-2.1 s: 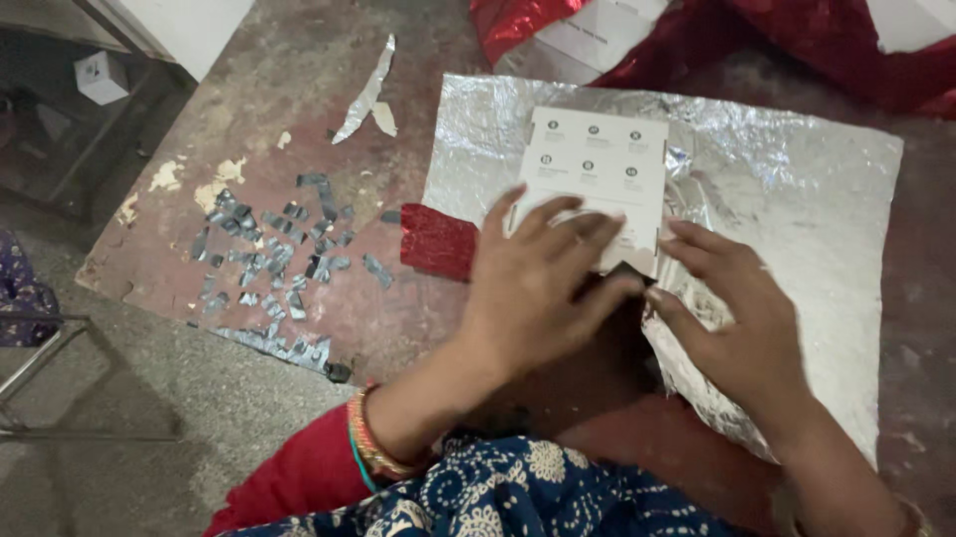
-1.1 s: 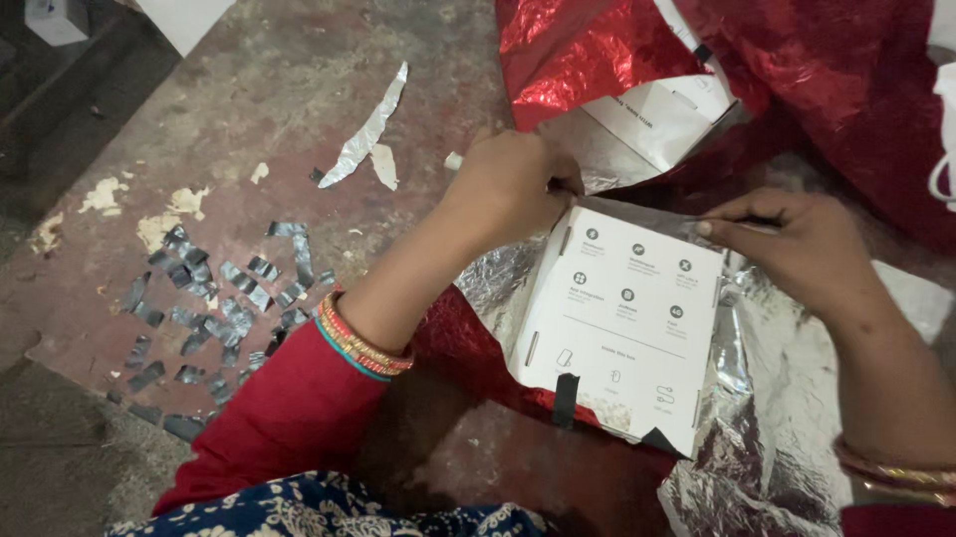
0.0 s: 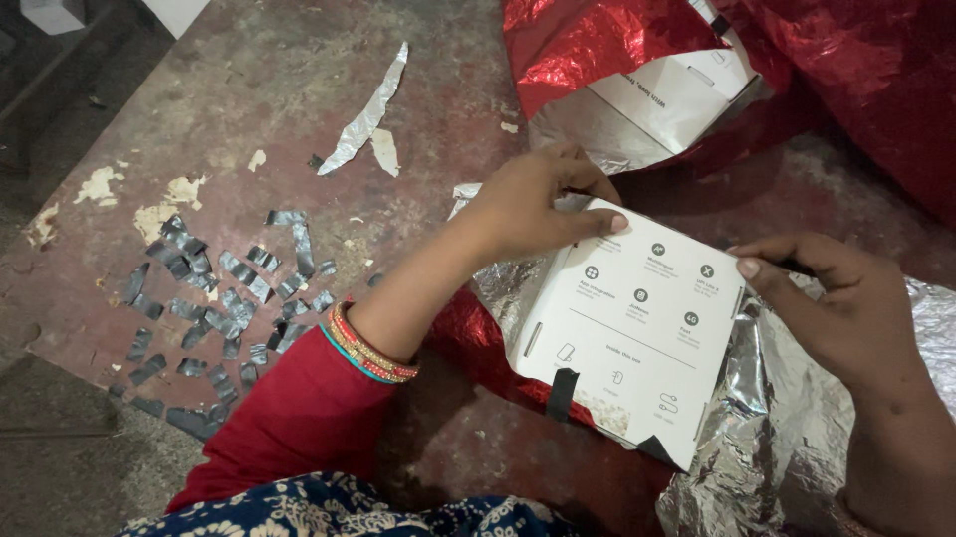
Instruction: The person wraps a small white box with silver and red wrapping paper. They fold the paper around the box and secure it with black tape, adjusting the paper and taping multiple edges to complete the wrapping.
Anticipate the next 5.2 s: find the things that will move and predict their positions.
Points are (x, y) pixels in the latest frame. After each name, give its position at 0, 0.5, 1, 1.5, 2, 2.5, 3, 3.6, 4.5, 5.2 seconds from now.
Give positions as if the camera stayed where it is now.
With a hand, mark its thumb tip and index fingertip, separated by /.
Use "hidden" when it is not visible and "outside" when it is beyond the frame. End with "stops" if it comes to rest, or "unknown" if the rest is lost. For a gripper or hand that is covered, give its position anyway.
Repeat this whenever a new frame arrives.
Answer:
small white box: (633, 328) (633, 324) (633, 328) (640, 322) (639, 308) (644, 310) (648, 307) stops
left hand: (615, 230)/(605, 207) (618, 223)/(622, 196) (623, 231)/(627, 204) (621, 234)/(617, 197) (311, 184)/(315, 162) (281, 221)/(280, 206) (282, 211)/(267, 210) (297, 193)/(281, 181) (339, 256)/(330, 246) (342, 249)/(321, 241)
right hand: (747, 270)/(744, 254) (745, 273)/(749, 252) (741, 277)/(733, 243) (747, 270)/(727, 250) (743, 272)/(730, 246) (742, 267)/(727, 249) (744, 260)/(726, 245) (739, 255)/(722, 239) (744, 251)/(732, 252) (743, 257)/(734, 253)

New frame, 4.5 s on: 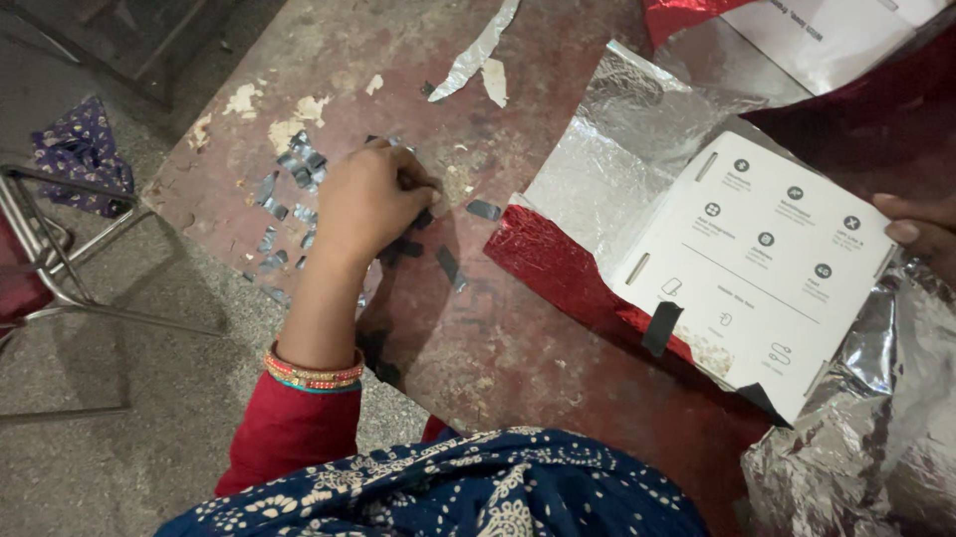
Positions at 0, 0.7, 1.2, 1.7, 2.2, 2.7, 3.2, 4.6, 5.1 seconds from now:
small white box: (756, 272) (749, 275) (753, 271) (757, 266) (746, 279) (745, 281) (749, 283) (739, 288) (765, 276)
red and silver wrapping sheet: (863, 365) (859, 374) (858, 373) (858, 373) (906, 376) (910, 380) (910, 382) (904, 367) (925, 375)
small black tape piece: hidden hidden hidden (500, 163) (900, 186) (884, 192) (879, 194) hidden (872, 193)
left hand: (427, 195)/(419, 186) (431, 188)/(412, 178) (434, 199)/(437, 185) (500, 163)/(498, 151) (894, 179)/(893, 169) (882, 188)/(878, 172) (874, 196)/(870, 180) (854, 203)/(840, 178) (637, 391)/(629, 381)

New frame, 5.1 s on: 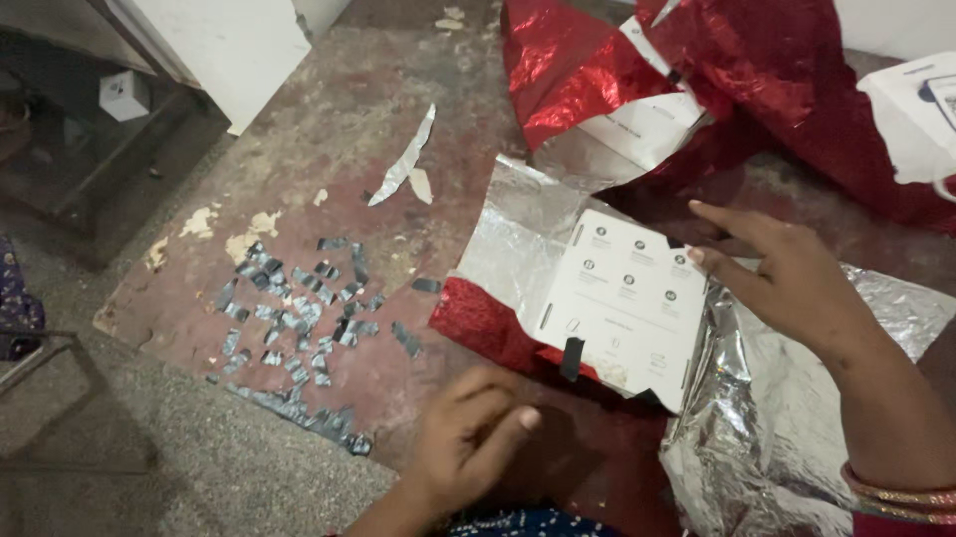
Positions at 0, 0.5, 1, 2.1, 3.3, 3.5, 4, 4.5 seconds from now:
small white box: (624, 309) (643, 297) (671, 288) (734, 301) stops
red and silver wrapping sheet: (739, 365) (741, 376) (714, 417) (718, 423) (681, 449) (668, 444) (687, 490) (691, 488)
small black tape piece: (677, 242) (708, 243) (745, 259) (818, 339) stops
left hand: (538, 409)/(535, 404) (594, 431)/(588, 381) (597, 427)/(585, 350) (555, 302)/(596, 293) (590, 397)/(619, 327) (589, 403)/(601, 339) (597, 518)/(635, 416) (616, 467)/(641, 447)
right hand: (695, 266)/(696, 211) (698, 268)/(700, 228) (712, 281)/(732, 230) (878, 424)/(877, 371) (749, 502)/(797, 402) (754, 510)/(798, 418) (776, 536)/(765, 459) (770, 531)/(743, 464)

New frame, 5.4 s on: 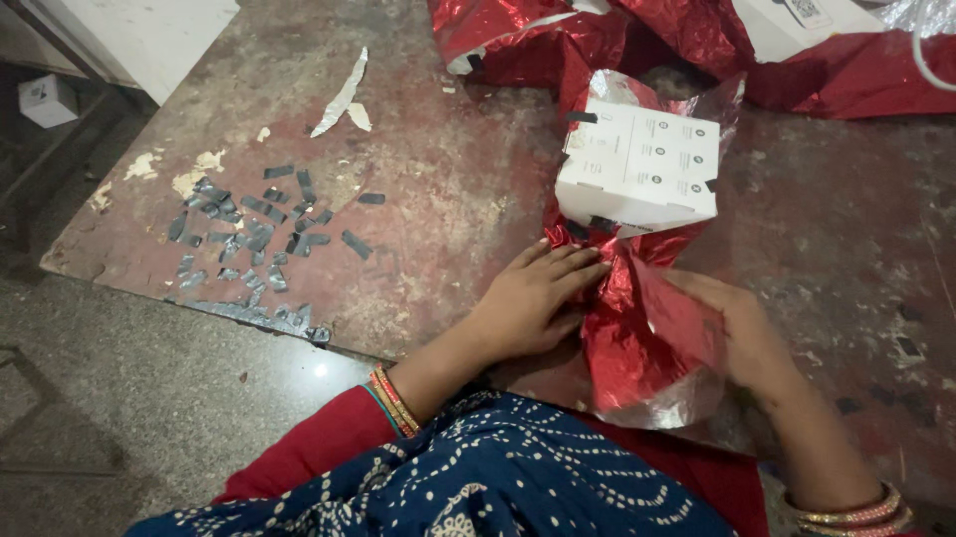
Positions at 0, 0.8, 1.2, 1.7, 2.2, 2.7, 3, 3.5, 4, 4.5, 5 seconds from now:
red and silver wrapping sheet: (635, 283) (663, 141) (636, 202) (611, 276) (661, 246) (675, 205) (656, 154) (650, 135) (661, 152) (658, 139) (645, 118)
left hand: (580, 316)/(608, 259) (600, 161)/(596, 127) (569, 229)/(570, 221) (502, 220)/(535, 195) (532, 249)/(566, 206) (572, 226)/(578, 212) (568, 198)/(567, 192) (575, 196)/(563, 192) (585, 178)/(583, 164) (583, 154)/(571, 141) (583, 110)/(567, 111)
right hand: (674, 318)/(662, 273) (693, 164)/(695, 149) (686, 248)/(674, 218) (703, 242)/(689, 217) (679, 259)/(671, 231) (642, 268)/(640, 240) (658, 221)/(663, 239) (679, 194)/(680, 191) (671, 198)/(686, 157) (686, 165)/(711, 146) (686, 136)/(692, 122)

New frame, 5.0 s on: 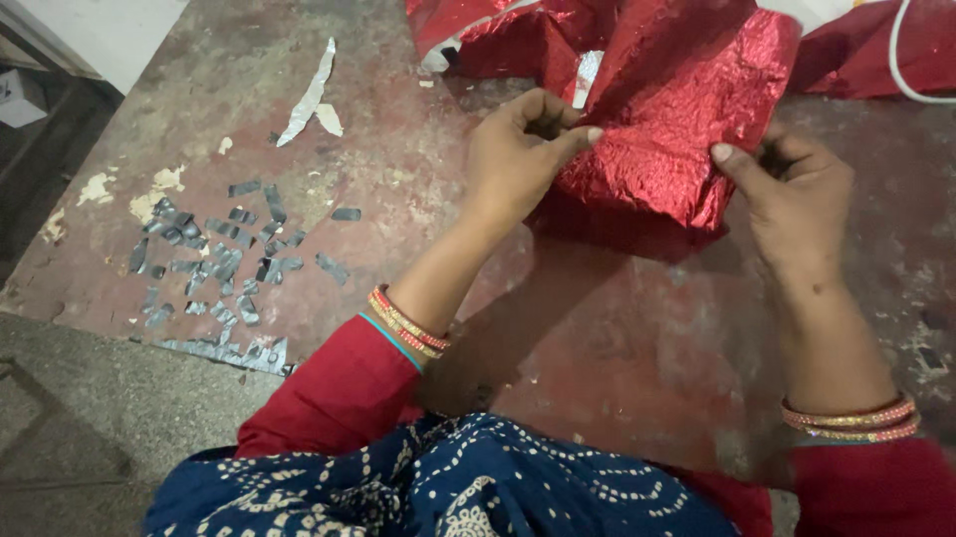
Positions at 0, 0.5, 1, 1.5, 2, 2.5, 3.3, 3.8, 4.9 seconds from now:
small white box: (587, 81) (587, 81) (587, 81) (587, 81) (649, 145) (709, 108) (662, 112) (659, 121) (695, 140)
red and silver wrapping sheet: (672, 134) (656, 127) (673, 140) (599, 305) (605, 303) (770, 255) (756, 205) (752, 197) (747, 212)
long black tape strip: (570, 115) (570, 115) (570, 115) (570, 115) (570, 115) (616, 191) (641, 244) (638, 249) hidden
short black tape piece: hidden (522, 169) (518, 189) (877, 174) stops
left hand: (595, 126)/(575, 125) (535, 195)/(513, 153) (548, 232)/(524, 183) (516, 188)/(528, 169) (598, 186)/(558, 116) (608, 212)/(608, 167) (641, 258)/(631, 220) (624, 230)/(620, 220) (637, 141)/(638, 115)
right hand: (720, 153)/(728, 134) (711, 162)/(750, 113) (730, 211)/(764, 152) (753, 219)/(754, 201) (681, 248)/(758, 151) (890, 214)/(945, 163) (669, 292)/(691, 225) (657, 292)/(681, 226) (685, 271)/(718, 204)

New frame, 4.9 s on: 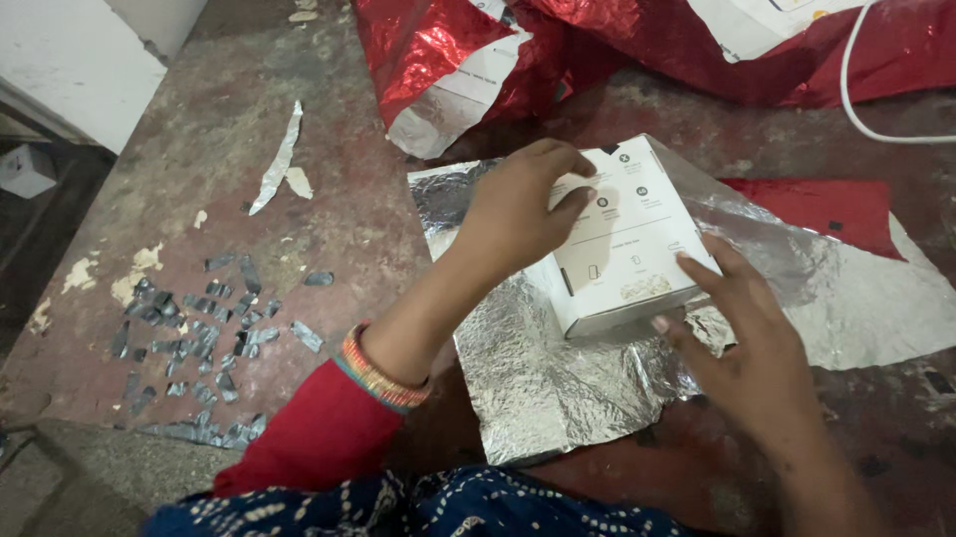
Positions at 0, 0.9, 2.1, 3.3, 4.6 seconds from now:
small white box: (620, 239) (611, 237) (615, 237) (609, 238) (573, 253)
small black tape piece: (609, 149) (595, 146) (558, 78) (554, 81) hidden
left hand: (591, 198)/(588, 172) (596, 155)/(598, 144) (594, 142)/(586, 136) (581, 129)/(568, 124) (517, 252)/(528, 198)
right hand: (659, 322)/(680, 253) (646, 330)/(664, 263) (650, 329)/(665, 263) (649, 335)/(664, 268) (629, 435)/(644, 331)

